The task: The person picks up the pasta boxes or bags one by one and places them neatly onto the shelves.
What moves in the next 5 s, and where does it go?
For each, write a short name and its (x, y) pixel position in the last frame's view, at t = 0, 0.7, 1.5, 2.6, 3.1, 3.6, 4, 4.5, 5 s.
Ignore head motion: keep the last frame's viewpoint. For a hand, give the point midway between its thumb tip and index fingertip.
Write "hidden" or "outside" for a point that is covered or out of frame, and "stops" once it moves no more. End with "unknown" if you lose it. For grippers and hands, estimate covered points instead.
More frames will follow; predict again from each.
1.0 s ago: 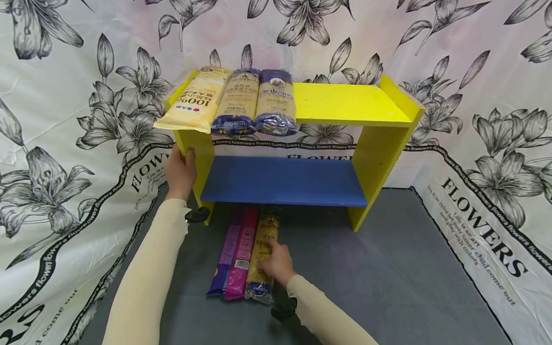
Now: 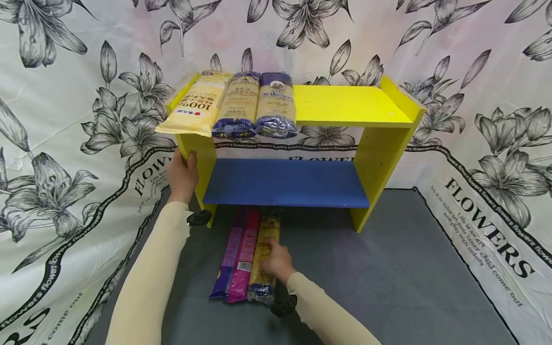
clear and blue spaghetti bag: (266, 257) (274, 266) (294, 283) (367, 280) (404, 254) (406, 189) (382, 140) (340, 119) (318, 109)
right hand: (268, 253) (277, 262) (298, 282) (367, 279) (408, 251) (412, 194) (383, 142) (341, 111) (320, 102)

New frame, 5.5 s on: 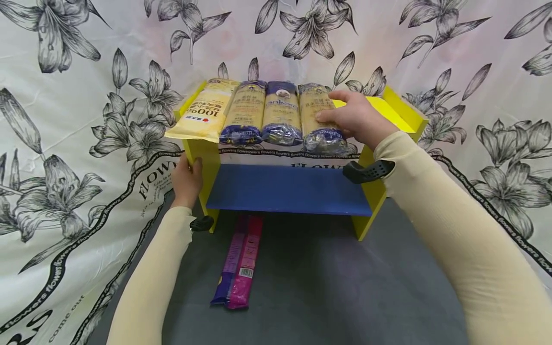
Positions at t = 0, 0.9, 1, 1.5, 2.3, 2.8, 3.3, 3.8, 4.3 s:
right hand: (325, 106) (324, 140) (323, 139) (323, 130) (343, 141) (368, 197) (322, 243) (270, 253) (262, 252)

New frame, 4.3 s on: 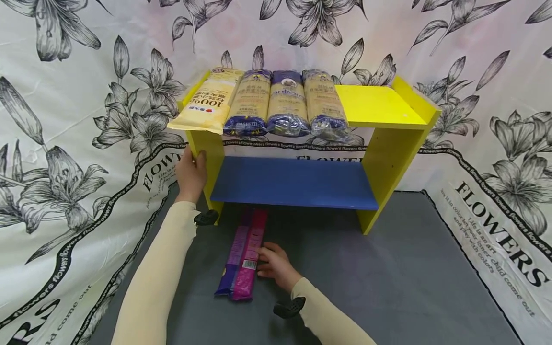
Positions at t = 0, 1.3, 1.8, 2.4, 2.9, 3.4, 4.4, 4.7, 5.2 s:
pink and purple pasta bag: (244, 253) (241, 251) (239, 251) (241, 256) (262, 278) (293, 293) (440, 207) (511, 166) (438, 87)
right hand: (266, 245) (242, 250) (241, 252) (245, 260) (267, 279) (301, 299) unknown

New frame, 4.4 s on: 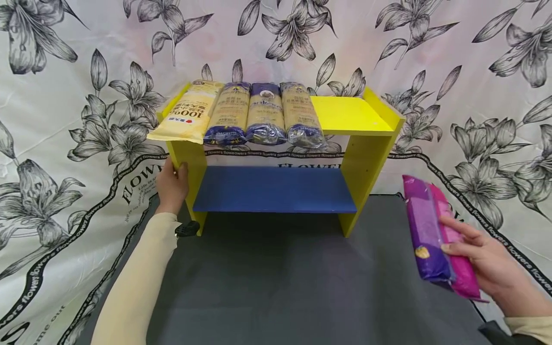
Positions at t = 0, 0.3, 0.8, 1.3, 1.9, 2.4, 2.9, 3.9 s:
pink and purple pasta bag: (406, 206) (463, 166) (398, 98) (351, 110) (339, 115) stops

